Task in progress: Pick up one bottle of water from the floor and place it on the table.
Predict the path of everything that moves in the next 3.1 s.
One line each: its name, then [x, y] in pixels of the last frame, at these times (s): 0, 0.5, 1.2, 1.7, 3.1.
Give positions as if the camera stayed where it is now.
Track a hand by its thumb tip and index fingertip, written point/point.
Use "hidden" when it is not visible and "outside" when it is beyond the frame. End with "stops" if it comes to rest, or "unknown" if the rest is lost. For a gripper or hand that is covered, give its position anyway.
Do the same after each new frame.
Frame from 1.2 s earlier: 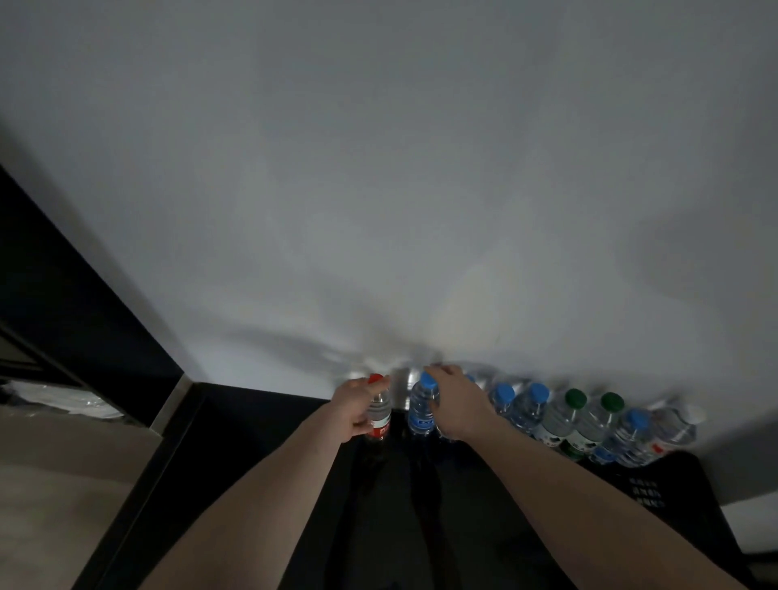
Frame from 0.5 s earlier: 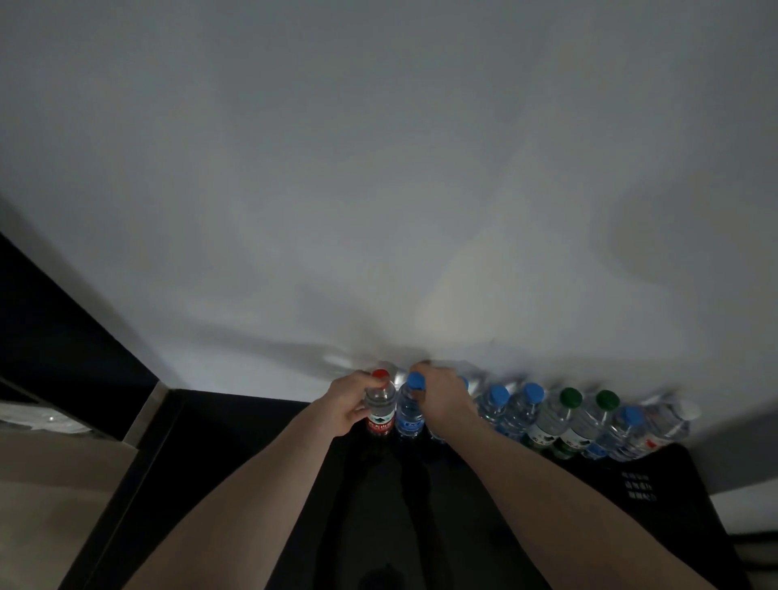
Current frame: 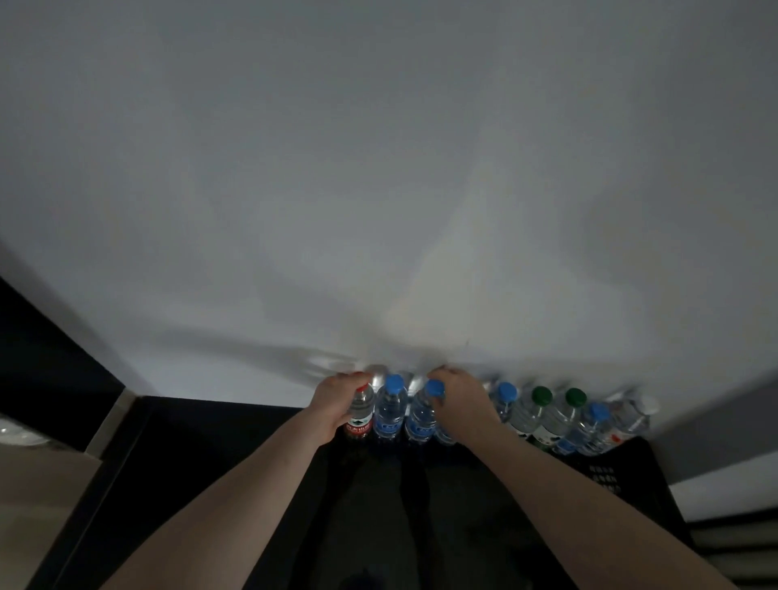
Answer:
red-capped water bottle: [360, 410] [367, 408] [383, 415] [384, 416] [388, 434]
left hand: [373, 375]/[368, 379] [378, 379]/[372, 382] [406, 375]/[361, 373] [406, 371]/[356, 374] [467, 477]/[478, 402]
right hand: [439, 395]/[429, 382] [440, 395]/[436, 367] [637, 415]/[647, 395] [639, 415]/[651, 400] [555, 469]/[557, 410]

